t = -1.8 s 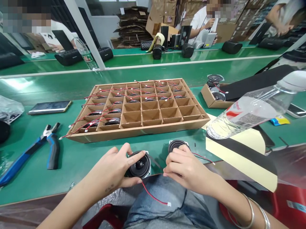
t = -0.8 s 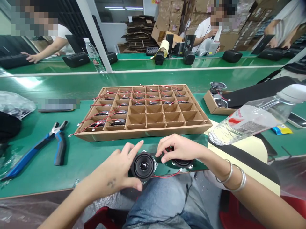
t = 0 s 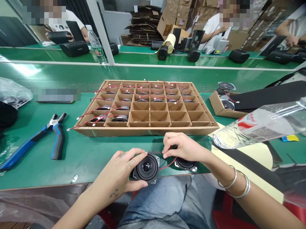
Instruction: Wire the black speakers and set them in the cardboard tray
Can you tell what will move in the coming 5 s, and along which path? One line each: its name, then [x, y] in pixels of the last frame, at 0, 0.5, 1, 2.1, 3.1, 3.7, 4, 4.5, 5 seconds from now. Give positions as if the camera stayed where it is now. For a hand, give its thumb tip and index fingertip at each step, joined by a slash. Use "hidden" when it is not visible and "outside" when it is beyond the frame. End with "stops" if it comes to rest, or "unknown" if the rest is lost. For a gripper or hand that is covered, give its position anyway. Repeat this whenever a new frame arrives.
black speaker with red wire: [147, 167] [148, 169] [149, 170] [149, 170] [149, 169] [139, 152] [141, 68] [136, 70] [139, 81]
black speaker with red wire: [185, 162] [185, 162] [185, 162] [185, 162] [185, 162] [193, 148] [186, 72] [159, 71] [152, 80]
black foam strip: [158, 155] [156, 155] [158, 159] [159, 163] hidden hidden hidden hidden hidden
left hand: [140, 180]/[147, 155] [144, 181]/[149, 155] [145, 179]/[152, 156] [153, 183]/[158, 159] [149, 193]/[153, 153] [134, 156]/[147, 137] [148, 75]/[142, 57] [140, 71]/[137, 66] [141, 76]/[138, 74]
right hand: [163, 157]/[165, 155] [161, 161]/[164, 161] [160, 166]/[162, 164] [162, 160]/[162, 163] [201, 152]/[196, 145] [198, 164]/[192, 143] [178, 86]/[187, 62] [157, 73]/[159, 66] [150, 71]/[154, 66]

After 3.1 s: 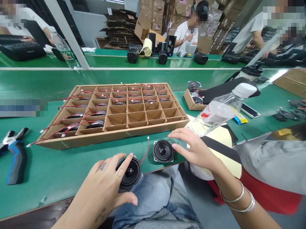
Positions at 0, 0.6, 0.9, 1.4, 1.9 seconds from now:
black speaker with red wire: [130, 172] [114, 156] [110, 74] [112, 76] [117, 86]
black speaker with red wire: [163, 151] [164, 143] [150, 78] [135, 76] [130, 84]
left hand: [131, 195]/[132, 155] [109, 161]/[121, 140] [118, 81]/[110, 64] [116, 76]/[113, 72] [118, 81]/[116, 79]
right hand: [173, 145]/[169, 140] [170, 156]/[162, 138] [146, 89]/[149, 68] [133, 77]/[135, 71] [127, 76]/[131, 71]

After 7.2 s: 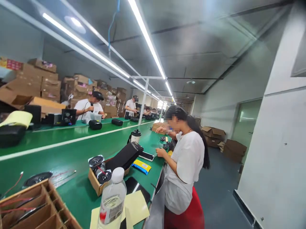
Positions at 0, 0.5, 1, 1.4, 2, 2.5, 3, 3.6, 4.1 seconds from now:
right hand: [147, 151]/[146, 151] [133, 212]/[130, 207] outside outside/[118, 216] outside/[116, 209] outside outside outside outside

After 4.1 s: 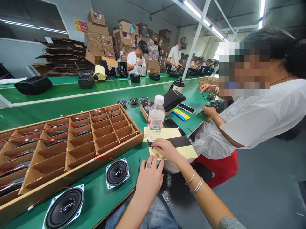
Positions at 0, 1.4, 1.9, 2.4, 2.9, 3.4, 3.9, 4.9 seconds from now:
black speaker with red wire: [117, 173] hidden hidden hidden [118, 175] [124, 185] stops
black foam strip: [152, 146] [265, 165] [213, 177] [158, 190] [145, 189] [152, 172] [146, 170] [148, 168]
right hand: [155, 146]/[152, 147] [291, 173]/[285, 175] [223, 180]/[211, 180] [150, 180]/[149, 177] [135, 176]/[137, 176] [127, 167]/[128, 170] stops

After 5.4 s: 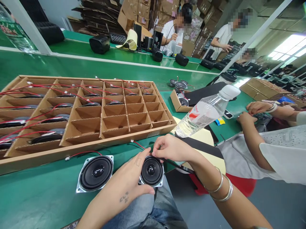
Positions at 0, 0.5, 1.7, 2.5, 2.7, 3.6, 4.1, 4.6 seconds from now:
black speaker with red wire: [152, 170] [152, 170] [149, 163] [149, 163] [150, 163] [152, 164] stops
black foam strip: [179, 165] [179, 164] [182, 154] [185, 168] [186, 176] [171, 186] [188, 163] [183, 161]
left hand: [148, 186]/[150, 152] [149, 185]/[152, 150] [149, 172]/[148, 147] [147, 180]/[154, 150] [147, 178]/[156, 151] [151, 173]/[160, 156] [142, 177]/[157, 154] [146, 174]/[155, 152]
right hand: [155, 154]/[155, 158] [155, 153]/[155, 158] [213, 162]/[209, 160] [214, 189]/[219, 191] [211, 201]/[218, 203] unknown

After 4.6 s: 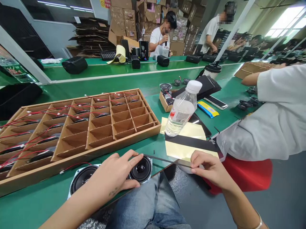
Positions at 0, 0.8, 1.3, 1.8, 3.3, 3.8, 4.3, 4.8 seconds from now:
black foam strip: [168, 161] [161, 186] [159, 149] [155, 148] hidden hidden [154, 153] [156, 154]
left hand: [134, 178]/[142, 155] [131, 177]/[149, 158] [148, 172]/[142, 145] [136, 181]/[141, 153] unknown
right hand: [191, 169]/[193, 169] [170, 219]/[175, 222] [171, 160]/[173, 159] [168, 146]/[171, 146] [172, 155]/[173, 153] unknown

